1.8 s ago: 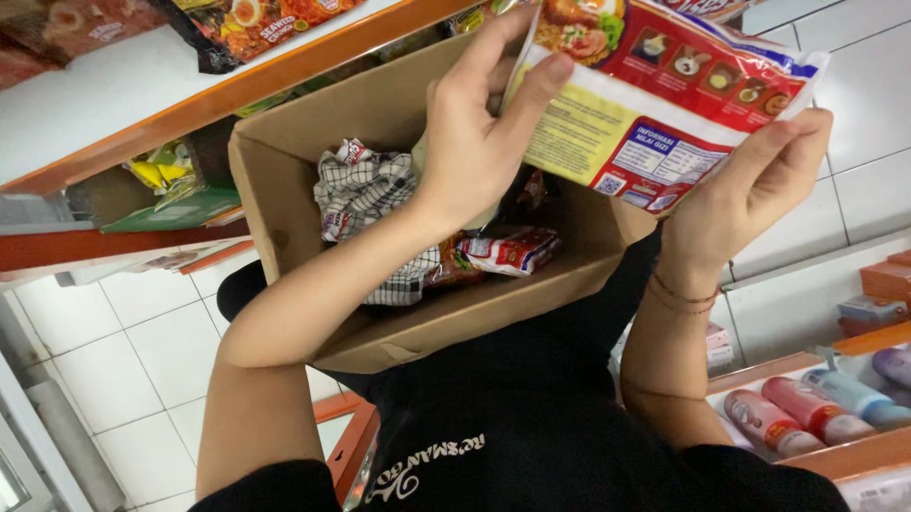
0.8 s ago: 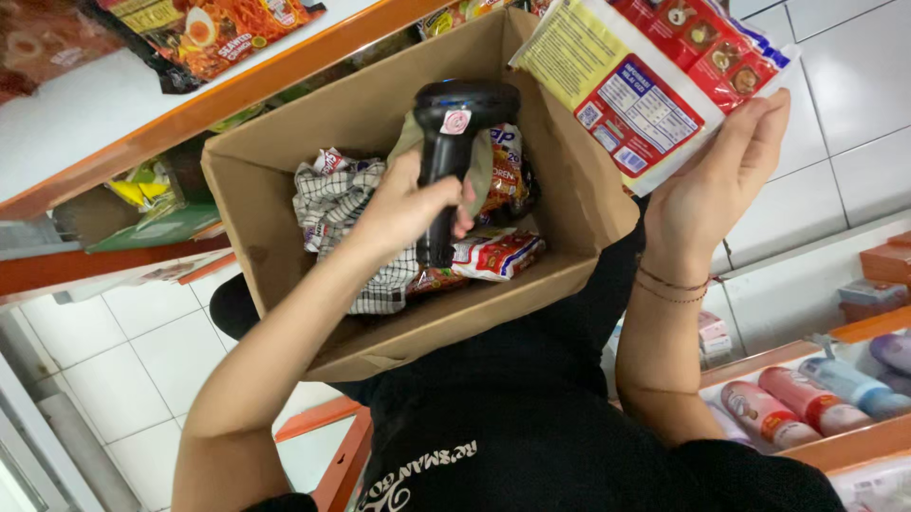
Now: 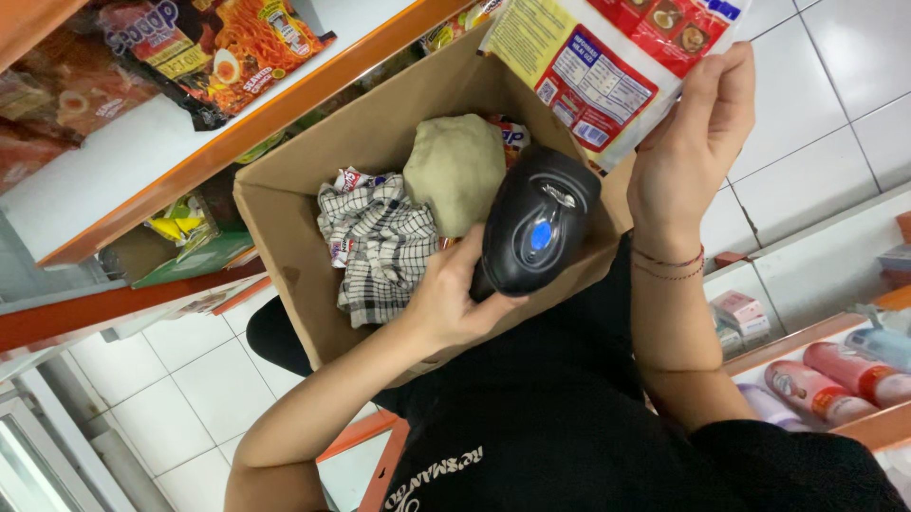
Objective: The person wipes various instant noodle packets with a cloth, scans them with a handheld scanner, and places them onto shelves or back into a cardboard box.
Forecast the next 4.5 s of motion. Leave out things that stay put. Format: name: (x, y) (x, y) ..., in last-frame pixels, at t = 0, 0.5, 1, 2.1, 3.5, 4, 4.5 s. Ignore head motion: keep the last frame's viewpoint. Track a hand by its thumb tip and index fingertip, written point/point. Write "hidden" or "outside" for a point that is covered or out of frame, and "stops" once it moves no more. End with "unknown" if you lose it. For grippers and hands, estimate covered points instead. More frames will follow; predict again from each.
red and white Mie Sedaap noodle packet: (612, 64) (633, 63) (473, 67) outside outside outside hidden
black handheld barcode scanner: (535, 225) (482, 150) hidden (443, 122) stops
left hand: (527, 290)/(510, 236) (472, 203)/(451, 137) (485, 161)/(396, 63) outside outside outside (520, 133)/(521, 113)
right hand: (721, 59)/(686, 88) (728, 81)/(698, 97) (540, 210)/(519, 182) outside outside outside outside

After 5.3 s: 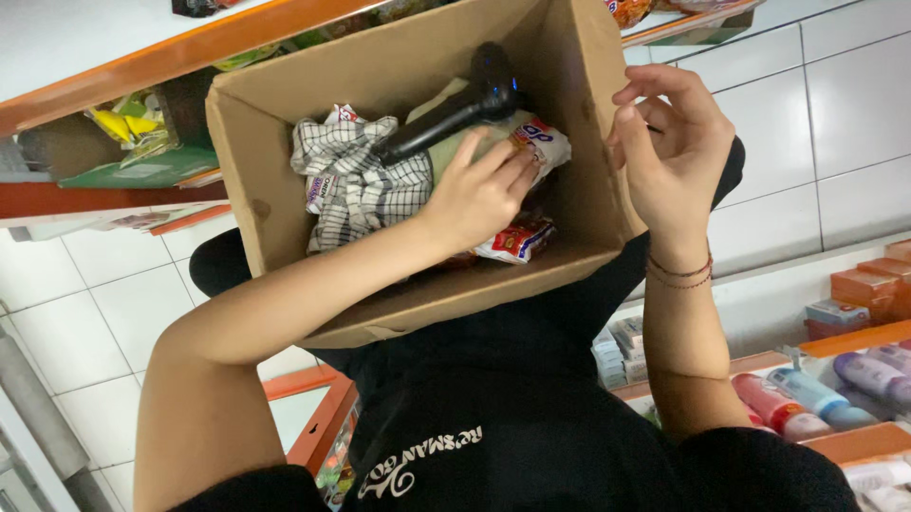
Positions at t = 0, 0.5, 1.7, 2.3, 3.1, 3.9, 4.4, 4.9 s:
red and white Mie Sedaap noodle packet: (530, 149) (545, 114) outside outside outside hidden hidden hidden
red and white Mie Sedaap noodle packet: (515, 240) (515, 240) (515, 240) (515, 240) (515, 240) (515, 240) (524, 230) (526, 196)
pale green cloth: (453, 139) (453, 139) (453, 139) (453, 139) (453, 139) (491, 129) (493, 138) (350, 130)
left hand: (519, 188)/(528, 163) (571, 212)/(589, 177) outside outside outside (475, 227)/(523, 141) (462, 139)/(499, 113) (350, 115)/(360, 84)
right hand: (627, 110)/(632, 89) (692, 133)/(591, 107) outside outside outside (663, 63)/(700, 6) (530, 235)/(493, 201) (513, 220)/(519, 210)

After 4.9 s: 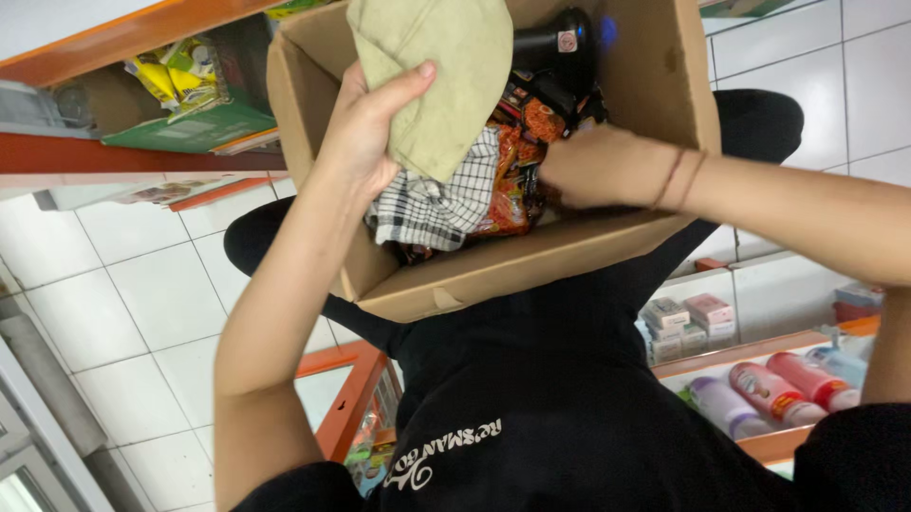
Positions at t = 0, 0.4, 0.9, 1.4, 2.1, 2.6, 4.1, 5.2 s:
red and white Mie Sedaap noodle packet: (584, 168) (590, 129) (623, 65) (631, 142) outside (591, 29) hidden (723, 80)
pale green cloth: (434, 78) (422, 67) (476, 69) outside (574, 125) (493, 179) (651, 48) (529, 125)
black and white checkered cloth: (434, 199) (434, 199) (434, 199) (434, 199) (434, 199) (434, 199) (434, 199) (423, 153)
left hand: (430, 66)/(435, 37) (410, 82)/(408, 53) (480, 115)/(466, 18) (586, 160)/(612, 18) (583, 216)/(639, 162) (477, 146)/(499, 85) (664, 168)/(717, 100) (471, 219)/(461, 116)
right hand: (570, 192)/(575, 182) (681, 71)/(635, 54) (716, 108)/outside (671, 87)/(618, 20) outside outside (766, 49)/(697, 8) (885, 50)/(816, 20)

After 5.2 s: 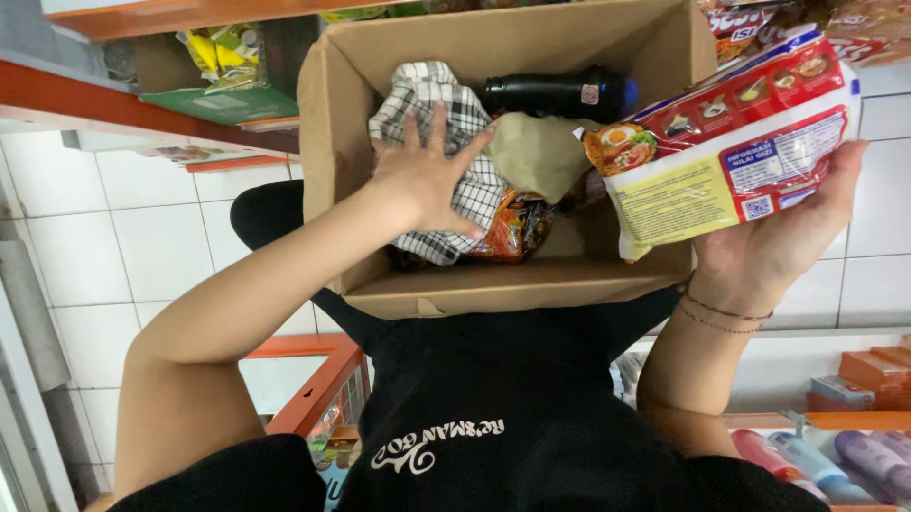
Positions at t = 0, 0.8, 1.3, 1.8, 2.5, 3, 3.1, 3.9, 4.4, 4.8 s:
red and white Mie Sedaap noodle packet: (723, 149) (625, 67) (624, 54) (623, 38) (612, 88) (652, 90) (662, 88) (638, 148) (639, 89) (770, 93)
black and white checkered cloth: (434, 159) (553, 152) (495, 104) (534, 149) (441, 130) (481, 193) (475, 190) (500, 108) (491, 163) (415, 189)
left hand: (467, 231)/(477, 133) (514, 217)/(548, 124) (564, 198)/(575, 57) (563, 206)/(616, 164) (511, 215)/(521, 127) (542, 250)/(552, 279) (538, 253)/(562, 294) (555, 158)/(582, 90) (517, 218)/(562, 206) (445, 253)/(478, 177)
right hand: (867, 150)/(811, 111) (725, 120)/(652, 77) (664, 97)/(578, 46) (757, 60)/outside (674, 138)/(684, 47) (694, 173)/(662, 52) (719, 170)/(690, 51) (654, 137)/(597, 96) (786, 65)/(706, 1) (813, 135)/(823, 55)

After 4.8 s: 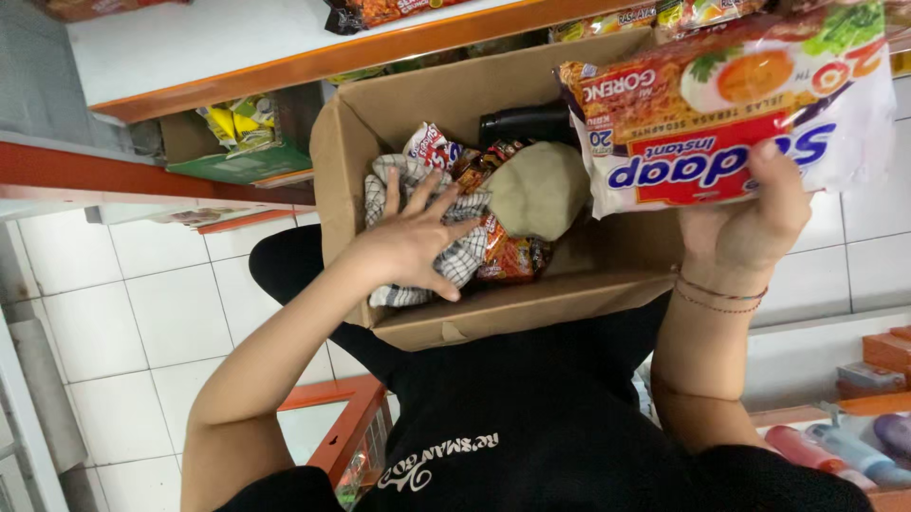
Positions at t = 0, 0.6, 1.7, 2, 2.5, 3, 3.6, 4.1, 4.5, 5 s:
red and white Mie Sedaap noodle packet: (726, 114) (640, 157) (658, 104) (742, 118) (762, 107) (788, 111) (790, 118) (797, 112) (784, 105) outside
black handheld barcode scanner: (527, 124) hidden hidden (561, 112) (559, 124) (584, 141) (630, 256) (605, 210) (550, 132) (534, 133)
left hand: (455, 287)/(476, 212) (533, 180)/(540, 103) (536, 54)/(534, 66) (533, 121)/(541, 101) (545, 118)/(552, 98) (557, 177)/(562, 122) (609, 289)/(631, 234) (578, 251)/(591, 193) (541, 164)/(536, 108) (812, 108)/outside
right hand: (768, 146)/(765, 77) (712, 193)/(789, 102) (738, 154)/(685, 175) (827, 178)/(762, 161) (845, 169)/(778, 147) (846, 179)/(793, 145) (825, 188)/(771, 170) (834, 174)/(771, 159) (823, 181)/(771, 161) (802, 173)/(834, 108)

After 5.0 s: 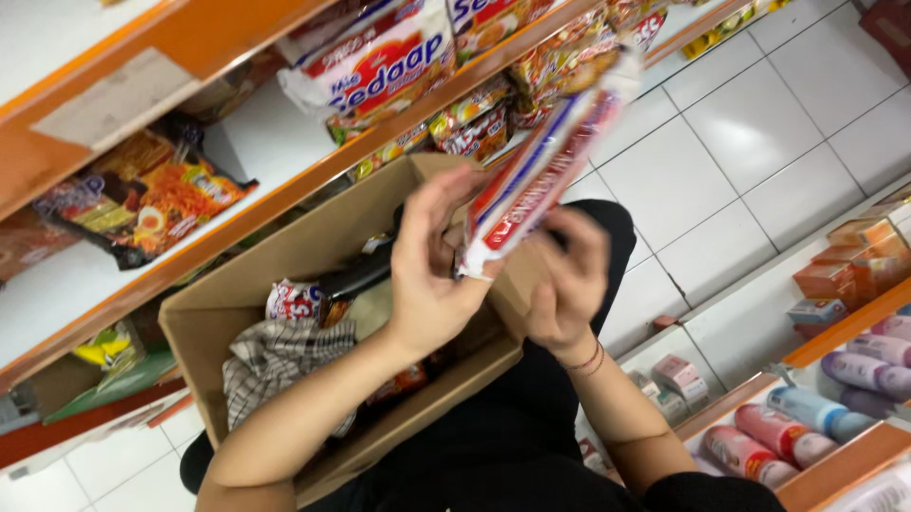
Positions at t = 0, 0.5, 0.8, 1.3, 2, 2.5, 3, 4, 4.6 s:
red and white Mie Sedaap noodle packet: (548, 164) outside outside outside outside outside hidden hidden hidden
pale green cloth: (373, 310) (373, 310) (373, 310) (373, 310) (373, 310) (373, 310) (373, 310) (263, 324) (197, 354)
left hand: (514, 246)/(461, 156) (581, 45)/outside (559, 30)/outside (549, 21)/outside (549, 22)/outside (512, 113)/(536, 39) (392, 313)/(389, 275) (198, 353)/(228, 311) (169, 400)/(208, 345)
right hand: (544, 285)/(546, 223) (734, 6)/outside outside outside outside (556, 2)/outside (433, 265)/(427, 236) (394, 329)/(382, 300) (371, 346)/(369, 294)

